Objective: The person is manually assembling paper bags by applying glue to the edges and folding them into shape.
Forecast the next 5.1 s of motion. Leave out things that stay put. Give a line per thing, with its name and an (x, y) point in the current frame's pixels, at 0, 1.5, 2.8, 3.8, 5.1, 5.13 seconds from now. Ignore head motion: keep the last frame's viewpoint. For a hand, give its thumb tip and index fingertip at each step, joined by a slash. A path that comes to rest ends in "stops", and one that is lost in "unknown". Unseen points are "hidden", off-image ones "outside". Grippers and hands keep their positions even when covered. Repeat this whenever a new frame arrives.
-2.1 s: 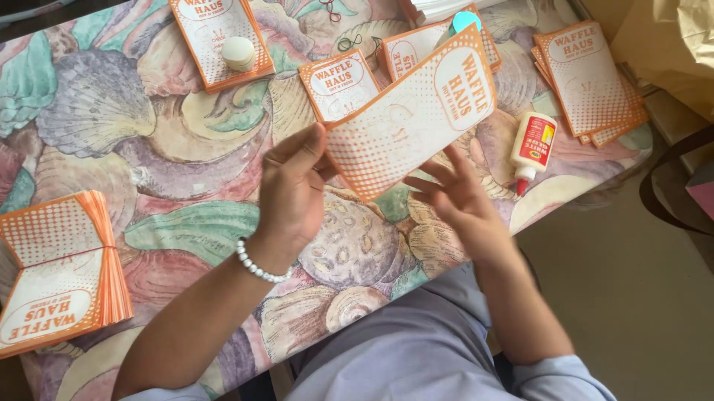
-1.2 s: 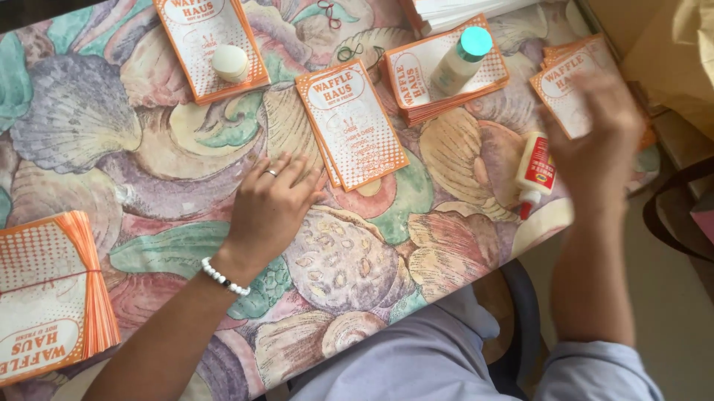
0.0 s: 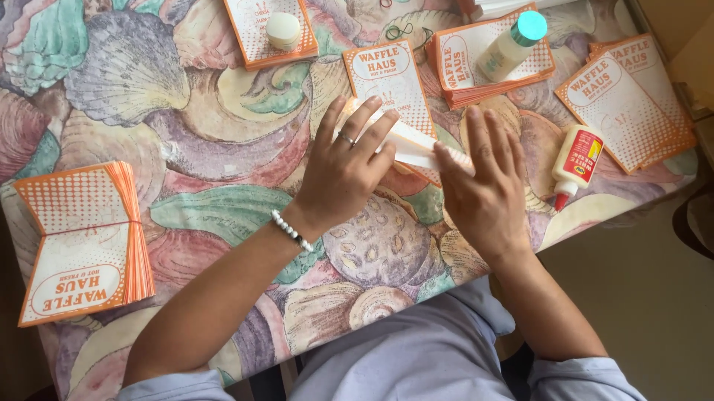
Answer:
orange and white Waffle Haus paper bag: (407, 143) (426, 166) (402, 175) (400, 171) (407, 164) (407, 163)
white glue bottle with red nozzle: (578, 160) (593, 155) (451, 244) (462, 241) (475, 230) (476, 230)
left hand: (392, 150)/(395, 148) (397, 237)/(434, 181) stops
right hand: (449, 157)/(436, 149) (571, 162)/(583, 156) (420, 234)/(437, 231) (435, 229)/(450, 239) (450, 218)/(467, 216) (453, 218)/(468, 218)

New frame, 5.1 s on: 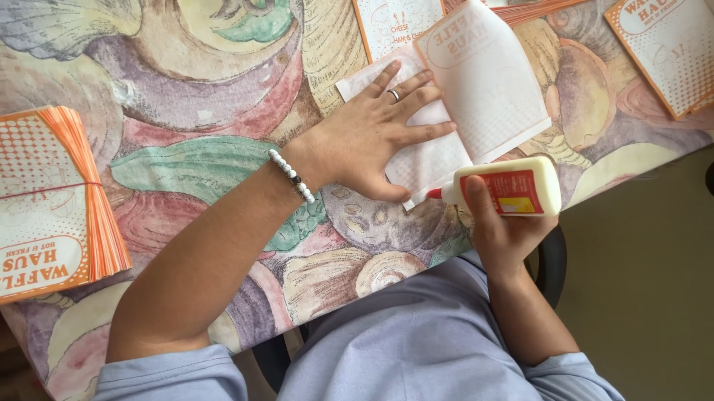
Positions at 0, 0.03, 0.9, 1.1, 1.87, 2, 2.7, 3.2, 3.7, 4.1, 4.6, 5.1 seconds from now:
orange and white Waffle Haus paper bag: (446, 104) (446, 103) (444, 102) (446, 104) (434, 128) (443, 132) (440, 125) stops
white glue bottle with red nozzle: (504, 188) (505, 189) (536, 181) (585, 167) outside outside (549, 223) (526, 228) (552, 221) (582, 208) (622, 191) (642, 184)
left hand: (412, 198)/(458, 125) (411, 198)/(457, 125) (406, 199)/(455, 123) (412, 202)/(453, 123) (436, 217)/(474, 177) (464, 216)/(492, 174) (444, 197)/(470, 168) (435, 219)/(472, 175) stops
right hand: (474, 175)/(494, 173) (477, 175)/(495, 175) (498, 161)/(517, 178) (534, 141)/(543, 162) (624, 158)/(623, 162) (621, 158)/(620, 161) (478, 216)/(493, 221) (471, 219)/(485, 220) (498, 203)/(517, 215) (534, 188)/(548, 201) (569, 169)/(574, 180) (585, 160)/(597, 169)

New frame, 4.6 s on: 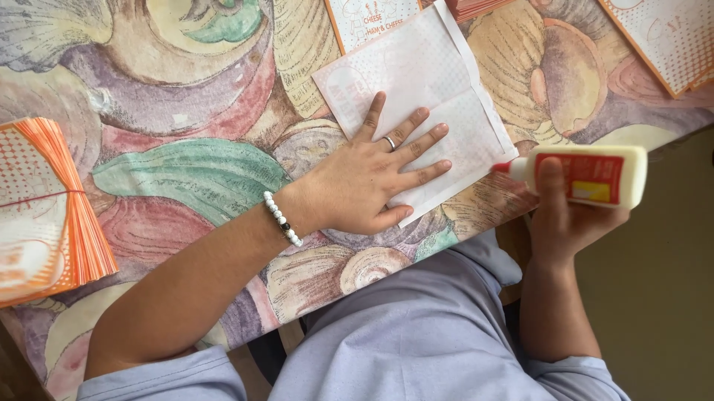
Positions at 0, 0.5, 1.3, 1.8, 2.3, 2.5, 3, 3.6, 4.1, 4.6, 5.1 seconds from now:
orange and white Waffle Haus paper bag: (415, 114) (414, 114) (415, 113) (414, 127) (437, 152) (443, 156) (442, 207) (468, 122) (460, 129) (452, 132) (446, 110)
white glue bottle with red nozzle: (581, 176) (600, 166) (599, 164) (624, 114) (626, 99) stops
left hand: (414, 211)/(454, 165) (414, 212)/(452, 165) (413, 212)/(451, 166) (415, 204)/(434, 181) (402, 195)/(433, 203) (402, 195)/(428, 206) (422, 104)/(402, 167) (412, 124)/(415, 111) (409, 120)/(416, 85) (409, 129)/(410, 110) (361, 68)/(365, 48)
right hand: (555, 154)/(562, 166) (573, 145)/(586, 154) (574, 146)/(588, 158) (593, 106)/(635, 101) (434, 133)/(485, 46) (457, 140)/(477, 42) (500, 201)/(462, 184) (686, 117)/outside (481, 124)/(580, 13) (472, 116)/(546, 44) (505, 158)/(538, 50)

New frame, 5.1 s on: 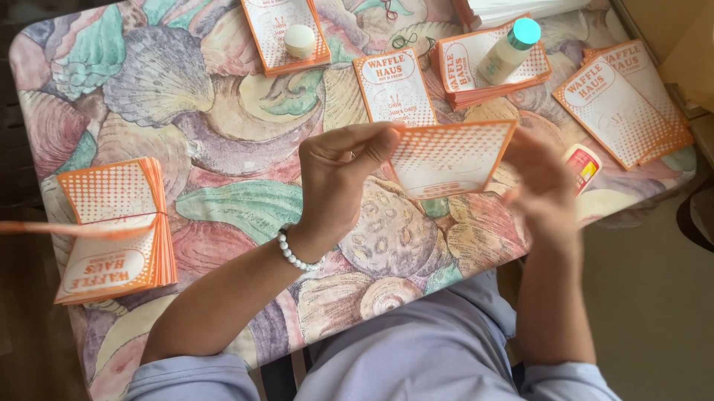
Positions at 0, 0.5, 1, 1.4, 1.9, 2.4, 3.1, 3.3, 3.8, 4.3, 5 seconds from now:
orange and white Waffle Haus paper bag: (450, 158) (452, 202) (459, 200) (466, 202) (456, 192) (453, 181) (444, 189) (443, 189) (417, 176) (434, 180) (481, 148)
left hand: (397, 131)/(400, 120) (411, 178)/(411, 176) (410, 171)/(411, 191) (426, 185)/(431, 182) (407, 172)/(410, 168) (399, 161)/(402, 159) (395, 157)/(401, 157) (395, 156)/(401, 157) (405, 166)/(406, 160) (397, 155)/(397, 154) (392, 170)/(401, 164)
right hand: (493, 199)/(511, 129) (488, 227)/(499, 166) (494, 213)/(506, 202) (481, 213)/(511, 164) (581, 184)/(582, 194) (516, 197)/(550, 128) (500, 174)/(532, 131) (502, 173)/(536, 130) (410, 180)/(419, 164) (488, 173)/(492, 172) (442, 198)/(451, 162)

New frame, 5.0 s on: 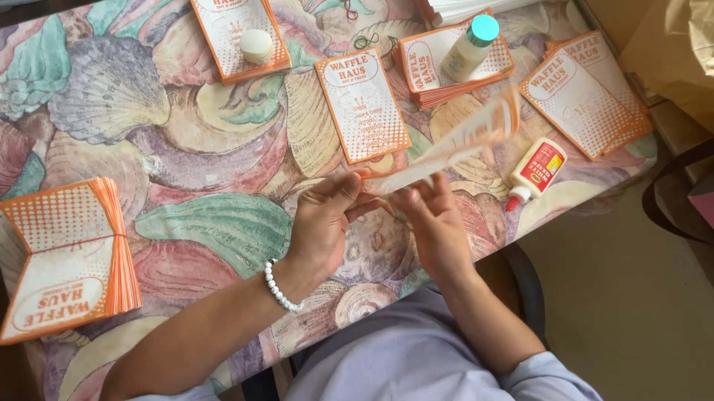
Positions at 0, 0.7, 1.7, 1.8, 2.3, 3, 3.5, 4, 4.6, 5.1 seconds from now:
orange and white Waffle Haus paper bag: (444, 150) (589, 88) (591, 95) stops
orange and white Waffle Haus paper bag: (361, 106) (361, 106) (400, 118) (383, 126) (404, 157) (412, 166) stops
white glue bottle with red nozzle: (537, 170) (537, 170) (537, 170) (537, 170) (537, 170) (544, 173) (476, 229) (451, 229) (470, 219) (491, 208)
left hand: (357, 177)/(366, 170) (370, 173)/(363, 143) (394, 160)/(407, 135) (388, 160)/(409, 129) (392, 199)/(393, 171) (393, 227)/(410, 200) (394, 243)/(431, 195) stops
right hand: (412, 202)/(420, 163) (619, 89)/(631, 66) (415, 165)/(431, 137) (405, 180)/(415, 140) (445, 162)/(467, 128) (520, 176)/(535, 172) (462, 224)/(481, 226) (438, 225)/(452, 229) (463, 209)/(485, 227) (486, 199)/(533, 213)

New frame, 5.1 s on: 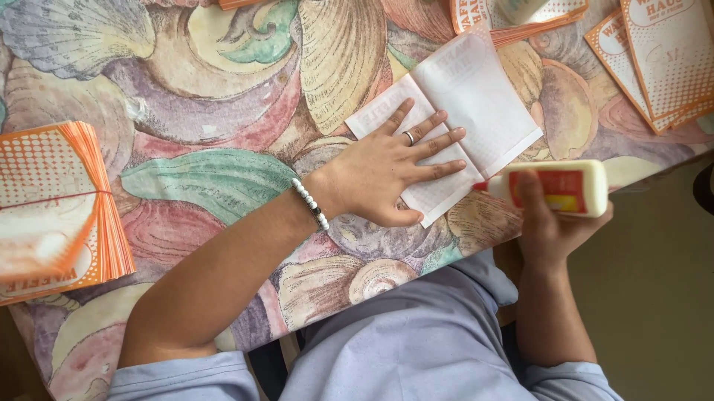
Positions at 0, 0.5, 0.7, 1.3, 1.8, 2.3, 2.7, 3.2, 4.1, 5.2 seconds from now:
orange and white Waffle Haus paper bag: (446, 127) (446, 123) (447, 124) (429, 143) (434, 132) stops
white glue bottle with red nozzle: (551, 188) (562, 182) (548, 191) (620, 177) (558, 226) (520, 227) (522, 226) (553, 209) (580, 195) (641, 134)
left hand: (423, 221)/(468, 164) (422, 221)/(466, 163) (423, 221)/(465, 164) (414, 191)/(451, 168) (438, 211)/(450, 182) (429, 221)/(450, 186) stops
right hand: (529, 172)/(582, 191) (541, 163)/(559, 184) (526, 172)/(545, 181) (602, 164)/(604, 170) (520, 211)/(534, 205) (487, 223)/(512, 214) (488, 222)/(512, 216) (518, 187)/(543, 197) (550, 176)/(568, 185) (605, 122)/(623, 137)

